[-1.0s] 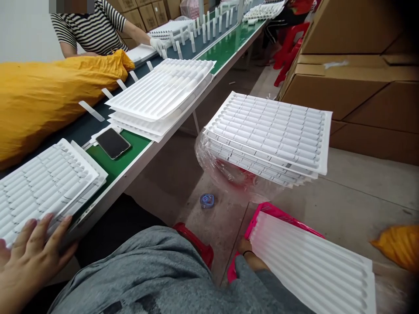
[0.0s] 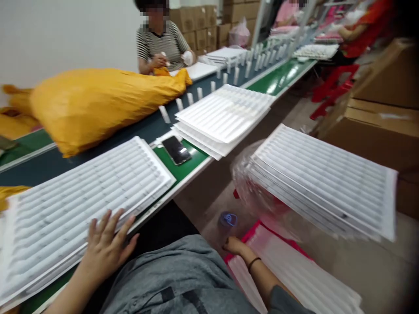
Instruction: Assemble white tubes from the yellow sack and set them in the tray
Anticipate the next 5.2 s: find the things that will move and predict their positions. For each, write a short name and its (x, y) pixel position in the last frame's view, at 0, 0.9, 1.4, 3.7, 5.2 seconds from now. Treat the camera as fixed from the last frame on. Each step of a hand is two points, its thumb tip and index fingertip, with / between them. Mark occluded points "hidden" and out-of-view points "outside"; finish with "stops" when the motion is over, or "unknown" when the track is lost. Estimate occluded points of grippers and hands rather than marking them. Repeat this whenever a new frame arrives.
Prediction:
white tray filled with tube caps: (75, 205) (5, 207) stops
white tube cap: hidden (162, 187) (141, 180) hidden hidden
white tube cap: hidden hidden hidden (145, 202) (78, 199)
left hand: (134, 234)/(134, 220) outside outside unknown
right hand: (220, 242)/(220, 241) (168, 184)/(161, 185) (141, 181)/(142, 179) (132, 142)/(140, 144) outside

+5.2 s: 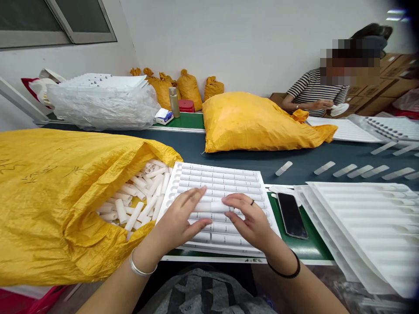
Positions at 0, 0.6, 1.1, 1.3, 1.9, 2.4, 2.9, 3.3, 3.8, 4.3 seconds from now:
white tube: (202, 207) (248, 171) (269, 163) (274, 165) stops
white tube: hidden hidden hidden (154, 191) (209, 207) (197, 213) (201, 208) (194, 205) (265, 166) (277, 171)
white tube cap: hidden hidden (250, 243) (249, 242) (242, 214) (222, 208) (221, 212) (211, 217) hidden hidden
left hand: (207, 220)/(206, 189) (168, 201)/(162, 186) (138, 212)/(137, 208) (155, 198)/(153, 192) (200, 217)/(205, 204) (199, 221)/(205, 208) (198, 220)/(210, 204) (203, 226)/(201, 198) (152, 204)/(151, 203) (164, 201)/(167, 193)
right hand: (228, 213)/(222, 202) (243, 175)/(242, 170) (266, 175)/(271, 172) (246, 237)/(247, 240) (239, 218)/(239, 210) (225, 214)/(219, 204) (219, 212)/(216, 208) (210, 219)/(205, 211) (262, 169)/(267, 170) (242, 245)/(234, 243)

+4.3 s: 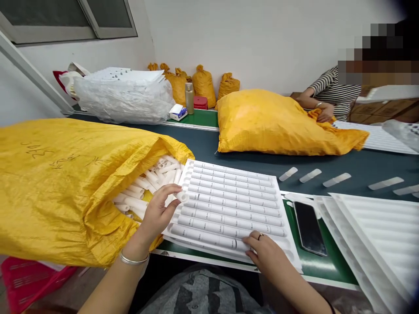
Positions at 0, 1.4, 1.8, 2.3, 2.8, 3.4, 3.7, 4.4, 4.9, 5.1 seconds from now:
white tube: (183, 197) hidden (222, 219) (287, 173) (302, 180) stops
white tube cap: (245, 245) (231, 228) (232, 216) hidden hidden hidden hidden hidden hidden hidden
white tube: hidden hidden hidden hidden (158, 197) (198, 221) (199, 228) (287, 170) (289, 176) (289, 176)
white tube cap: hidden (226, 243) (226, 243) (226, 243) (227, 241) (229, 217) (225, 218) hidden hidden hidden
left hand: (177, 199)/(181, 191) (199, 238)/(212, 227) (195, 229)/(196, 202) (148, 212)/(156, 212) (149, 197)/(155, 192) (191, 219)/(193, 210) (196, 226)/(202, 211) (135, 226)/(141, 221) unknown
right hand: (253, 253)/(244, 249) (239, 233)/(233, 224) (236, 218)/(235, 212) (281, 176)/(285, 178) (231, 249)/(226, 247) (230, 223)/(225, 211) (231, 225)/(226, 212) (277, 170)/(280, 171) (257, 200)/(256, 200) (219, 245)/(215, 243)

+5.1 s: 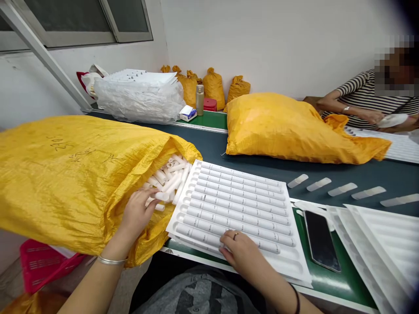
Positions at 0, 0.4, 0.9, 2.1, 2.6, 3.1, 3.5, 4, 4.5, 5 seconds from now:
white tube: (159, 196) (186, 218) (204, 247) (301, 177) (316, 185) stops
white tube cap: (215, 242) (222, 225) (227, 218) hidden hidden hidden hidden hidden hidden hidden
white tube: hidden hidden hidden hidden hidden (159, 197) (189, 219) (203, 231) (221, 238) hidden
white tube cap: hidden hidden hidden (197, 235) (197, 235) (198, 234) (219, 215) (228, 210) (233, 213) (236, 221)
left hand: (157, 199)/(157, 192) (192, 220)/(178, 195) (202, 226)/(203, 213) unknown
right hand: (224, 248)/(219, 245) (227, 230)/(225, 221) (236, 224)/(228, 213) (291, 180)/(294, 182) (281, 206)/(281, 201) (205, 239)/(200, 237) (222, 220)/(219, 210) (237, 218)/(231, 207) (238, 219)/(234, 205) (244, 217)/(232, 220)

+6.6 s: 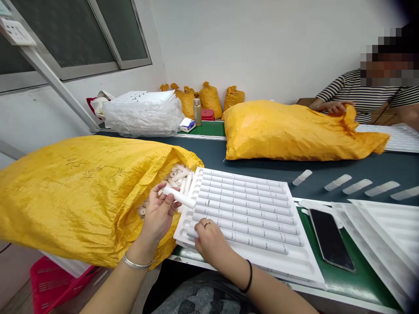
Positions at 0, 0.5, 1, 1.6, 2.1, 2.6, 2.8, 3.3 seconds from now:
white tube: (179, 196) (196, 215) (208, 222) (299, 175) (308, 179) stops
white tube cap: (193, 232) (228, 207) (227, 220) hidden hidden hidden hidden hidden
white tube: hidden hidden hidden hidden (179, 194) (223, 222) (222, 223) (220, 217)
white tube cap: hidden hidden hidden (277, 248) (279, 249) (247, 223) (239, 224) (246, 220)
left hand: (171, 193)/(165, 185) (198, 216)/(199, 208) (211, 223)/(211, 215) (172, 196)/(164, 189) (183, 197)/(181, 189) (219, 229)/(227, 215) (218, 230)/(228, 213) (214, 223)/(219, 211)
right hand: (199, 238)/(196, 235) (233, 213)/(226, 206) (233, 230)/(227, 219) (291, 179)/(296, 180) (286, 252)/(280, 247) (256, 230)/(251, 219) (251, 231)/(245, 220) (255, 224)/(249, 213)

